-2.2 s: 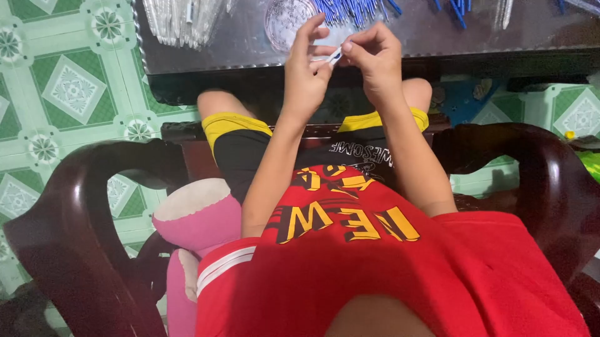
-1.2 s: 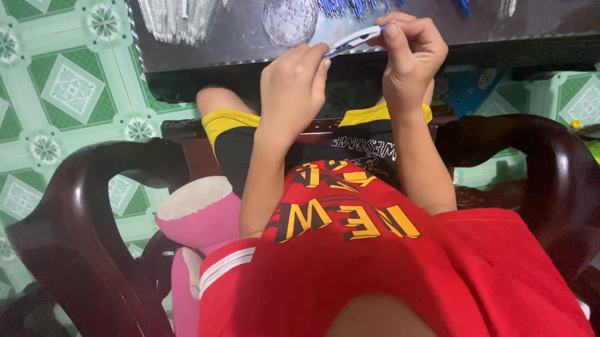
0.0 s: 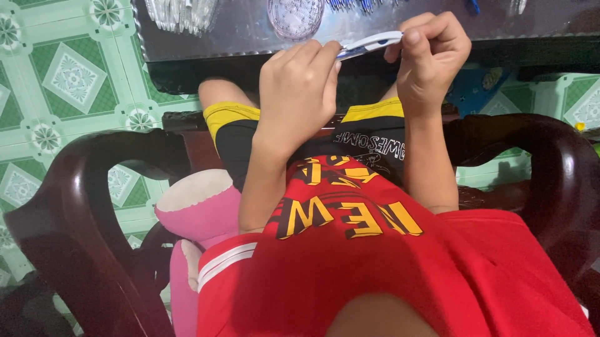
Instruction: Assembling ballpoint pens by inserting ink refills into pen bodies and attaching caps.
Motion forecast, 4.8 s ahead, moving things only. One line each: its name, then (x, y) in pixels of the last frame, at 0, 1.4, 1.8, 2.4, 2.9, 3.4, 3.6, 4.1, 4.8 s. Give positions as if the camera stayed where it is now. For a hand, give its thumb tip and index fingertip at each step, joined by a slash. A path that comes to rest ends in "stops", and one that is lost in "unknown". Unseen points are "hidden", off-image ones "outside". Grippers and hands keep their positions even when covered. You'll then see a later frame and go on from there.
clear pen barrel with white clip: hidden hidden hidden hidden hidden hidden outside (326, 1) (271, 76)
left hand: (335, 63)/(339, 49) outside (278, 18)/(271, 3) (281, 17)/(280, 8) (264, 13)/(265, 7) (265, 14)/(269, 5) (273, 18)/(278, 10) (281, 28)/(287, 22) (234, 57)/(248, 51)
right hand: (410, 33)/(415, 44) outside outside unknown

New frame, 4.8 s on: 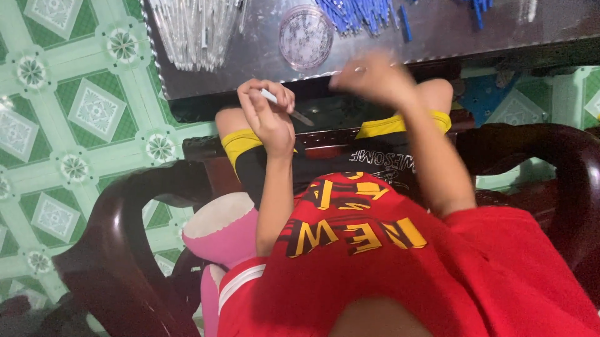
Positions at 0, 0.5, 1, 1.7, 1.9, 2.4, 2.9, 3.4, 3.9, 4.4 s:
clear pen barrel with white clip: (284, 106) hidden hidden (276, 120) (279, 122) (285, 130) (283, 127) (273, 114) stops
thin blue ink refill: hidden hidden hidden (336, 44) (341, 44) (334, 57) (348, 59) (353, 53) (359, 60) (359, 64)
blue pen plunger tube: (406, 23) (406, 23) (406, 23) (406, 23) (406, 23) (402, 15) (393, 35) (401, 42) (406, 30) (400, 36)
left hand: (249, 92)/(261, 85) (279, 87)/(294, 79) (293, 64)/(306, 56) (308, 74)/(315, 72) (314, 77)/(320, 72) (316, 83)/(323, 82) (324, 86)/(328, 83) (321, 79)/(325, 79) (324, 85)/(329, 85) (324, 85)/(329, 85)

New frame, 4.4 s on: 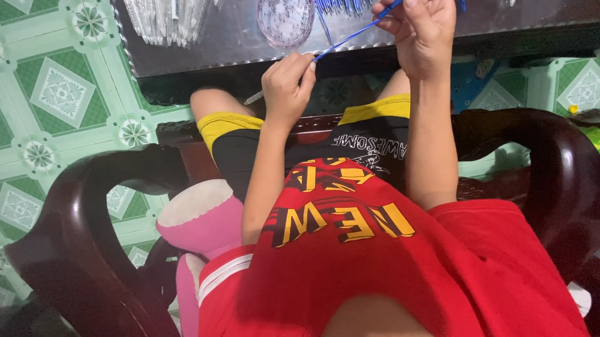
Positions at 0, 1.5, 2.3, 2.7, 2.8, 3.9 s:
clear pen barrel with white clip: (258, 95) (316, 92) (320, 72) (349, 51) (355, 51) (361, 60)
blue pen plunger tube: (390, 7) (331, 59) (374, 32) (406, 13) (412, 15) (418, 33)
left hand: (310, 62)/(315, 63) (324, 76)/(331, 60) (331, 54)/(322, 41) (328, 70)/(333, 55) (331, 72)/(336, 56) (326, 81)/(336, 65)
right hand: outside (336, 52)/(336, 48) (341, 36)/(347, 23) (408, 17)/(415, 1) (413, 20)/(422, 4) (423, 36)/(434, 25)

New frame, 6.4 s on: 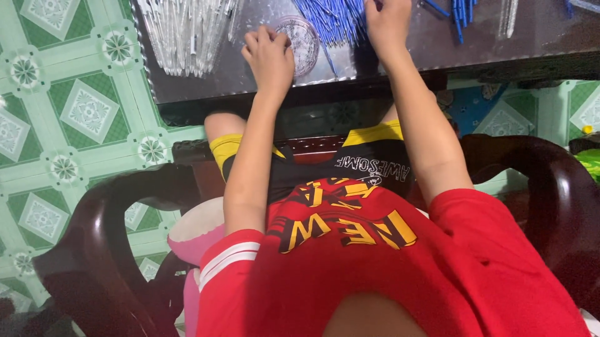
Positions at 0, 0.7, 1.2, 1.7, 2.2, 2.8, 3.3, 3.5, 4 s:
thin blue ink refill: hidden (342, 23) (340, 30) (360, 29) (366, 22) (339, 19) (355, 23) (351, 27) (348, 28)
clear pen barrel with white clip: (233, 21) (233, 21) (233, 21) (233, 21) (239, 34) (253, 67) (264, 73) (262, 73) (261, 79)
left hand: (285, 48)/(286, 47) (297, 51)/(302, 47) (305, 57)/(309, 53) (246, 34)/(237, 28) (234, 60)/(234, 60) (224, 92)/(222, 88) (230, 89)/(229, 84) stops
right hand: outside (336, 23)/(338, 23) (318, 42)/(317, 41) (340, 34)/(345, 33) (347, 25)/(351, 23) (319, 22)/(320, 23) (336, 28)/(339, 25) (336, 31)/(335, 28) (332, 33)/(330, 31)

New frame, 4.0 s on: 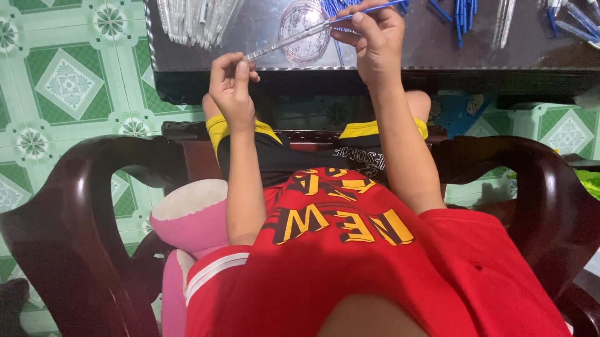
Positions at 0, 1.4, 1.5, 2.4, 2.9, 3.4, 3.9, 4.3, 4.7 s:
thin blue ink refill: (369, 9) (367, 27) (372, 27) (360, 43) (360, 46) (368, 50) (363, 55) hidden hidden
clear pen barrel with white clip: (286, 41) (323, 60) (325, 60) (336, 76) (335, 76) (338, 82) (340, 81) (342, 84) (339, 90)
blue pen plunger tube: hidden hidden hidden hidden (409, 13) (408, 18) (391, 26) (367, 38) (355, 58)
left hand: (244, 62)/(241, 55) (326, 61)/(332, 49) (328, 62)/(333, 48) (344, 77)/(349, 59) (337, 78)/(344, 62) (339, 82)/(349, 67) (341, 82)/(351, 67) (341, 87)/(348, 68) (334, 87)/(353, 73)
right hand: (354, 12)/(351, 11) (350, 36)/(347, 36) (356, 33)/(352, 33) unknown

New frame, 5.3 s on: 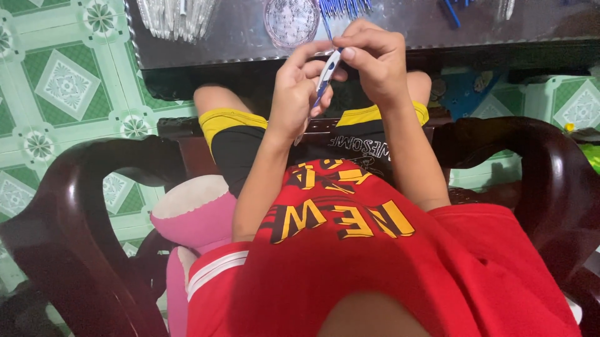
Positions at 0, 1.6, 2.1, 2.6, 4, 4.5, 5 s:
clear pen barrel with white clip: (318, 94) (369, 35) hidden hidden hidden hidden hidden
left hand: (322, 88)/(332, 46) (317, 73)/(325, 66) (281, 92)/(287, 98) (282, 92)/(285, 101) (299, 32)/(295, 22) (293, 27)/(295, 13) (290, 18)/(282, 3)
right hand: (341, 48)/(335, 42) (409, 18)/(416, 12) unknown

